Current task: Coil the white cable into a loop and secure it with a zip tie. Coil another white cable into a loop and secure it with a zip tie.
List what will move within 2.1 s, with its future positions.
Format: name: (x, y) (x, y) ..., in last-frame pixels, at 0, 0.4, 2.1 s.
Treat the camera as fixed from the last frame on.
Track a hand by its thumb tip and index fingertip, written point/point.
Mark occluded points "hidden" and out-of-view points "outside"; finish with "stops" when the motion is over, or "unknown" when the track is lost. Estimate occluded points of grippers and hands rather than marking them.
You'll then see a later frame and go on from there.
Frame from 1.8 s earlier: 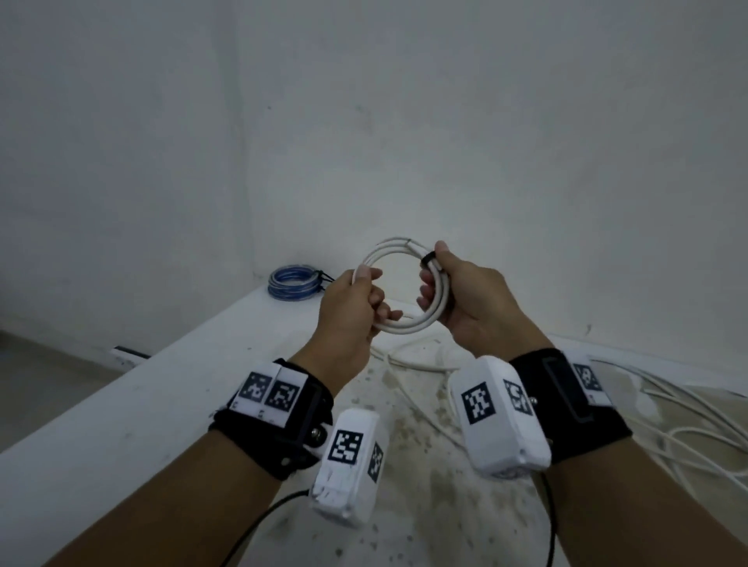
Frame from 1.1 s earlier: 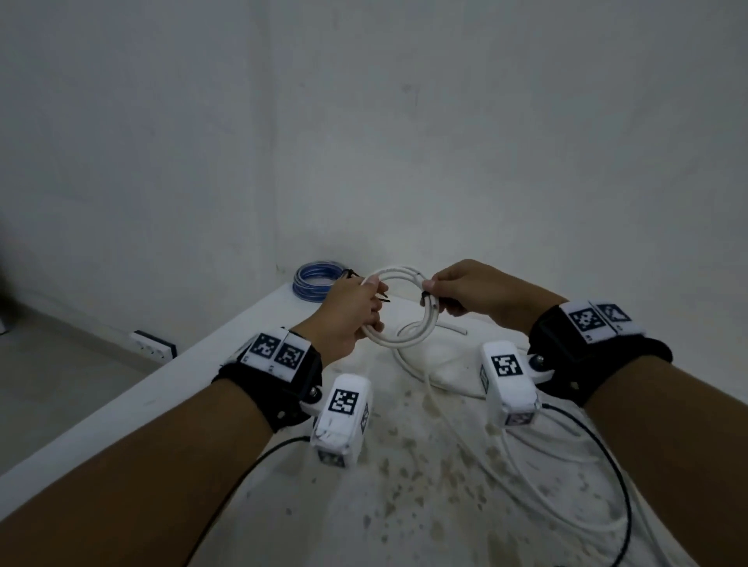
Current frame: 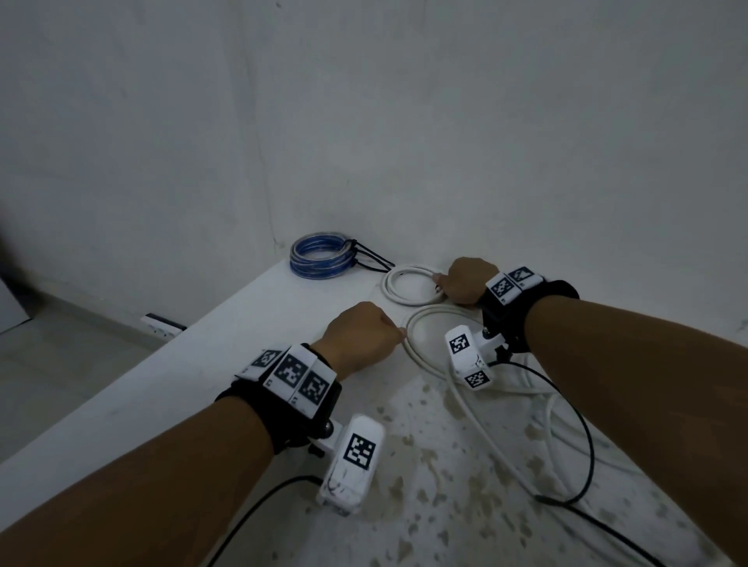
white cable: (458, 395) (458, 395) (626, 468)
left hand: (405, 328)/(391, 340) (403, 330)/(387, 341) (457, 289)/(462, 283)
right hand: (434, 273)/(455, 293) (445, 274)/(468, 268) outside

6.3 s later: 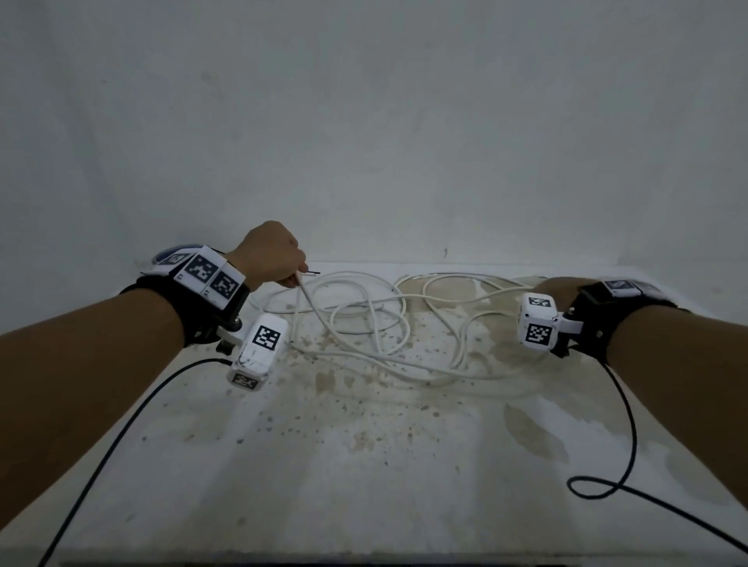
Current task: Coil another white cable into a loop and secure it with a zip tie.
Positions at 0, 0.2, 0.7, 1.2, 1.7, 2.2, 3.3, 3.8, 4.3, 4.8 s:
white cable: (409, 368) (433, 378) (378, 332) (406, 370) (369, 265) (358, 283) (375, 256) (382, 255) (367, 249) (355, 248)
left hand: (301, 265)/(300, 269) (318, 269)/(317, 270) (301, 174)/(302, 161) (315, 263)/(293, 290) (342, 290)/(332, 304) (298, 273)/(308, 266) (373, 193)/(378, 203) (360, 219)/(368, 228) (358, 205)/(368, 207) (349, 203)/(364, 207)

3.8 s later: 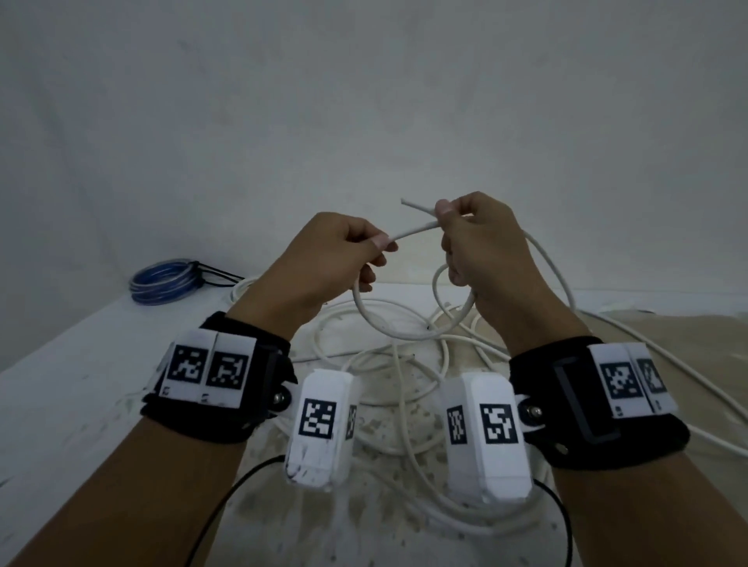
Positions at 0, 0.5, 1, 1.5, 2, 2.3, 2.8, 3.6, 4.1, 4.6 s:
white cable: (414, 292) (390, 285) (372, 283) (374, 285) (379, 283) (370, 280) (370, 290) (394, 217) (505, 95) (512, 158)
left hand: (380, 236)/(394, 251) (377, 216)/(394, 218) (362, 213)/(387, 219) (378, 194)/(391, 219) (369, 191)/(382, 220) (366, 186)/(377, 217) (387, 201)/(385, 233) (363, 286)/(356, 329) (450, 236)/(480, 232) (425, 163)/(448, 176)
right hand: (442, 200)/(438, 221) (411, 209)/(401, 202) (399, 216)/(394, 214) (387, 214)/(391, 234) (410, 220)/(395, 228) (405, 214)/(398, 231) (393, 232)/(391, 262) (429, 174)/(420, 194) (596, 22)/(568, 55) (618, 101)/(591, 134)

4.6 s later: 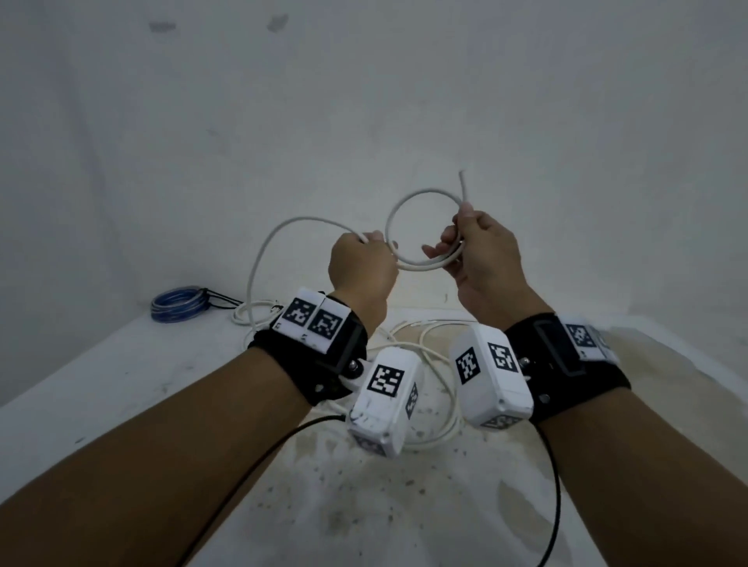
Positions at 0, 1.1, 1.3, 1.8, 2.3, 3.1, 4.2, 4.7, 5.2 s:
white cable: (415, 231) (328, 273) (327, 271) (332, 286) (338, 281) (340, 286) (363, 247) (362, 260) (346, 261)
left hand: (371, 231)/(384, 239) (303, 241)/(327, 236) (313, 230)/(328, 241) (352, 238)/(352, 254) (350, 221)/(348, 246) (351, 225)/(345, 249) (333, 235)/(325, 276) (317, 260)/(331, 262) (312, 244)/(328, 234)
right hand: (461, 207)/(448, 223) (348, 253)/(343, 267) (347, 247)/(343, 259) (348, 250)/(346, 263) (353, 240)/(341, 251) (352, 242)/(339, 273) (394, 228)/(383, 234) (398, 248)/(383, 256) (373, 249)/(361, 258)

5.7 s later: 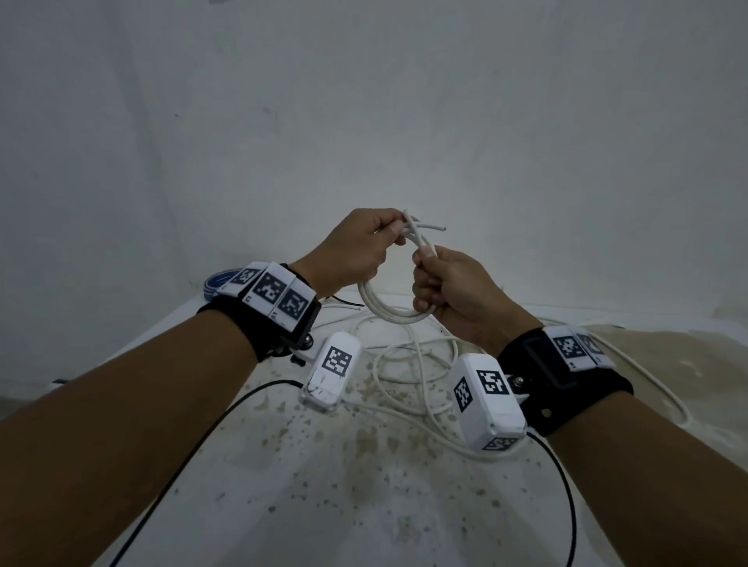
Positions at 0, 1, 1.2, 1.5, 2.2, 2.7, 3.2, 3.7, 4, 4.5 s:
white cable: (399, 277) (405, 305) (407, 311) (407, 311) (417, 324) (425, 332) (444, 338) (485, 355) (553, 389) (676, 478)
left hand: (396, 221)/(414, 230) (408, 233)/(409, 268) (412, 242)/(411, 274) (410, 242)/(413, 271) (419, 272)/(417, 282) (427, 278)/(428, 293) (449, 288)/(459, 301) (497, 297)/(503, 312) (568, 329)/(570, 347) (703, 406)/(690, 438)
right hand: (423, 247)/(421, 264) (429, 267)/(414, 279) (431, 253)/(413, 285) (426, 271)/(416, 285) (436, 275)/(431, 299) (440, 278)/(445, 305) (462, 289)/(464, 318) (505, 301)/(508, 332) (576, 331)/(563, 364) outside

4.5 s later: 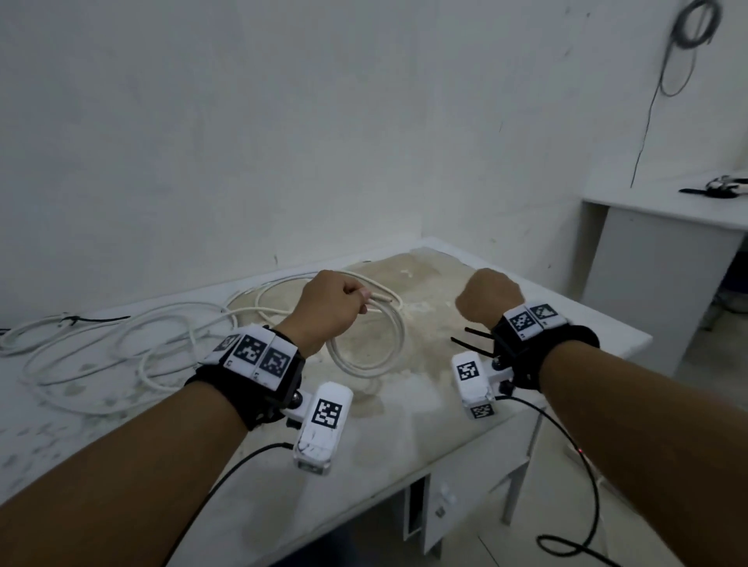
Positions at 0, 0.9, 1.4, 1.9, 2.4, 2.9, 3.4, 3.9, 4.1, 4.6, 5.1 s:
white cable: (366, 337) (344, 317) (165, 358) (188, 365) (178, 373) (177, 377) (156, 385) (171, 387) stops
black zip tie: (493, 293) (449, 254) (158, 336) (176, 326) (160, 335) (159, 339) (132, 334) (138, 341) (136, 342) (138, 347) (142, 347)
left hand: (367, 285)/(367, 309) (339, 270)/(347, 284) (150, 308)/(162, 319) (173, 316)/(183, 327) (161, 328)/(175, 328) (157, 330)/(176, 335) (137, 341)/(153, 346) (146, 347)/(161, 350) (146, 351)/(159, 355) (145, 355)/(156, 358) (153, 349)/(172, 348)
right hand: (470, 298)/(474, 306) (452, 242)/(455, 241) (175, 309)/(172, 308) (191, 318)/(189, 325) (176, 325)/(174, 335) (174, 326)/(184, 327) (142, 347)/(143, 346) (164, 328)/(151, 319) (162, 331)/(148, 321) (163, 339)/(155, 337) (166, 342)/(160, 330)

